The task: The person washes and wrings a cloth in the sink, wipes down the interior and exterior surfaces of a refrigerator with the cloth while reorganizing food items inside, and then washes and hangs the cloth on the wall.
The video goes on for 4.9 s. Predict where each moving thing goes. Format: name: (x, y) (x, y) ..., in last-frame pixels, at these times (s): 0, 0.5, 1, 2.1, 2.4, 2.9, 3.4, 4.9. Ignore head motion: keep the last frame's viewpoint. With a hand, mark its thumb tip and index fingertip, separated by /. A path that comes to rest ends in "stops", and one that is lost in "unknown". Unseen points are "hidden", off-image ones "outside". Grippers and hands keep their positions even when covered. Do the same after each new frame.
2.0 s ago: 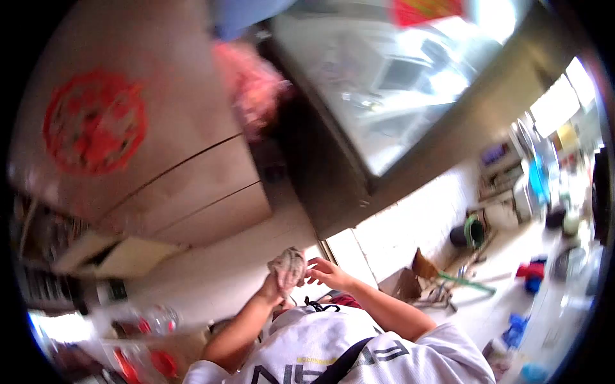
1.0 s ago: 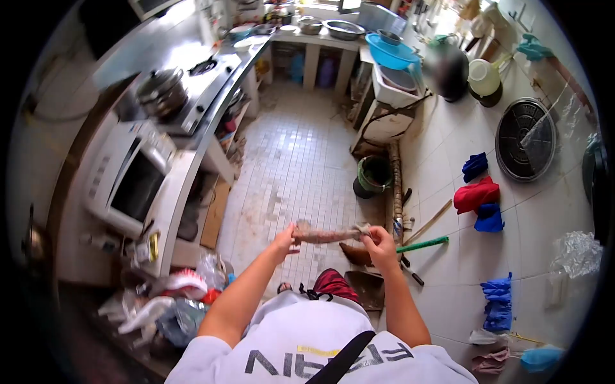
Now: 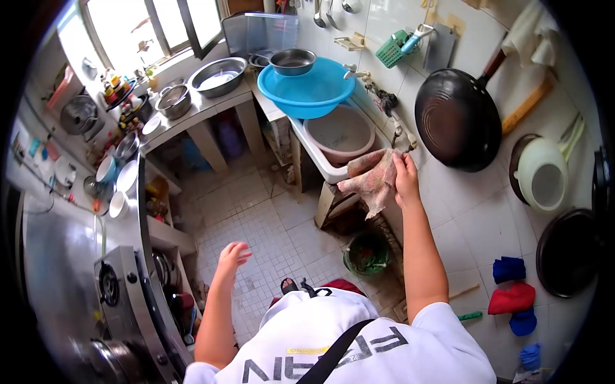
beige-pink cleaning cloth: (372, 180) (345, 136) (355, 133) (382, 135) (370, 134) (359, 131) (381, 133) (358, 133)
left hand: (242, 246)/(247, 246) (305, 159)/(307, 164) (347, 131)/(347, 121) (384, 133)/(378, 135) (366, 126)/(361, 117) (365, 125)/(365, 128) (385, 127)/(379, 132) (344, 130)/(344, 126)
right hand: (395, 156)/(391, 158) (342, 116)/(344, 118) (353, 136)/(364, 146) (381, 137)/(376, 141) (371, 133)/(380, 139) (371, 126)/(360, 128) (386, 132)/(379, 128) (354, 146)/(357, 145)

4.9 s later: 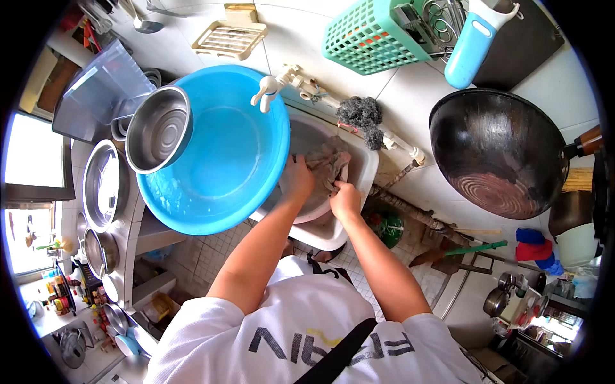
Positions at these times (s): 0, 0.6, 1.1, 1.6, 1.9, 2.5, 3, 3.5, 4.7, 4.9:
beige-pink cleaning cloth: (327, 163) (331, 161) (382, 156) (345, 170) (317, 157) (363, 155) (327, 165) (353, 182) (342, 154) (339, 153)
left hand: (305, 170)/(300, 160) (320, 154)/(312, 150) (393, 153)/(381, 154) (333, 143)/(323, 142) (308, 155)/(291, 146) (367, 153)/(358, 157) (310, 151)/(292, 139) (360, 152)/(356, 154) (348, 155)/(344, 155) (365, 158)/(356, 163)
right hand: (336, 192)/(336, 182) (340, 174)/(347, 169) (385, 149)/(368, 140) (357, 161)/(352, 157) (321, 166)/(329, 153) (374, 157)/(352, 150) (338, 157)/(335, 146) (359, 151)/(344, 147) (346, 147)/(324, 147) (366, 155)/(343, 150)

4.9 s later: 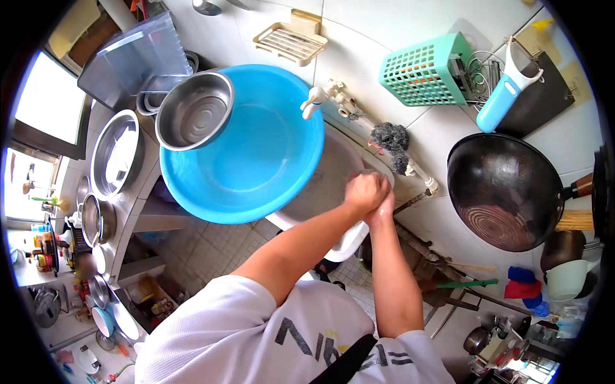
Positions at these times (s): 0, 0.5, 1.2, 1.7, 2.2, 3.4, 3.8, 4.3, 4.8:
beige-pink cleaning cloth: (362, 171) (355, 168) (360, 185) (388, 180) (338, 178) (378, 191) (368, 206) (375, 189) (379, 203)
left hand: (386, 179)/(376, 183) (336, 167)/(336, 160) (365, 175)/(360, 175) (390, 177)/(379, 178) (331, 186)/(326, 163) (364, 176)/(370, 180) (379, 207)/(379, 215) (368, 187)/(369, 181) (373, 192)/(387, 176)
right hand: (386, 177)/(367, 169) (365, 178)/(365, 172) (370, 174)/(357, 171) (393, 182)/(379, 180) (347, 187)/(351, 181) (367, 196)/(376, 183) (376, 195)/(375, 189) (377, 196)/(379, 189) (378, 205)/(371, 198)

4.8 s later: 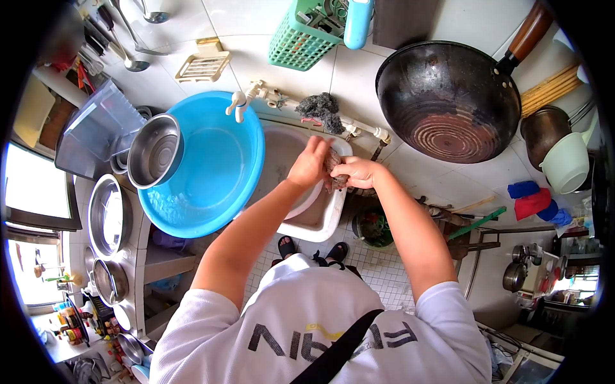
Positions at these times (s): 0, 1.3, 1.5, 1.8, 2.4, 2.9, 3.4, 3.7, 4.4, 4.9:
beige-pink cleaning cloth: (333, 169) (336, 161) (336, 168) (332, 170) (371, 194) (417, 239) (472, 260) (478, 268) (489, 238) (500, 236)
left hand: (324, 162)/(329, 142) (332, 159)/(332, 149) (333, 161)/(332, 149) (332, 159)/(331, 150) (368, 211)/(360, 197) (401, 242)/(406, 236) (445, 239)/(450, 237) (488, 252)/(494, 246) (485, 214)/(484, 210) (509, 219)/(516, 216)
right hand: (332, 171)/(326, 168) (333, 169)/(336, 165) (330, 169)/(335, 173) (328, 171)/(336, 174) (376, 206)/(381, 194) (436, 245)/(437, 242) (491, 280)/(491, 279) (486, 280)/(483, 279) (497, 256)/(495, 254) (498, 247)/(498, 245)

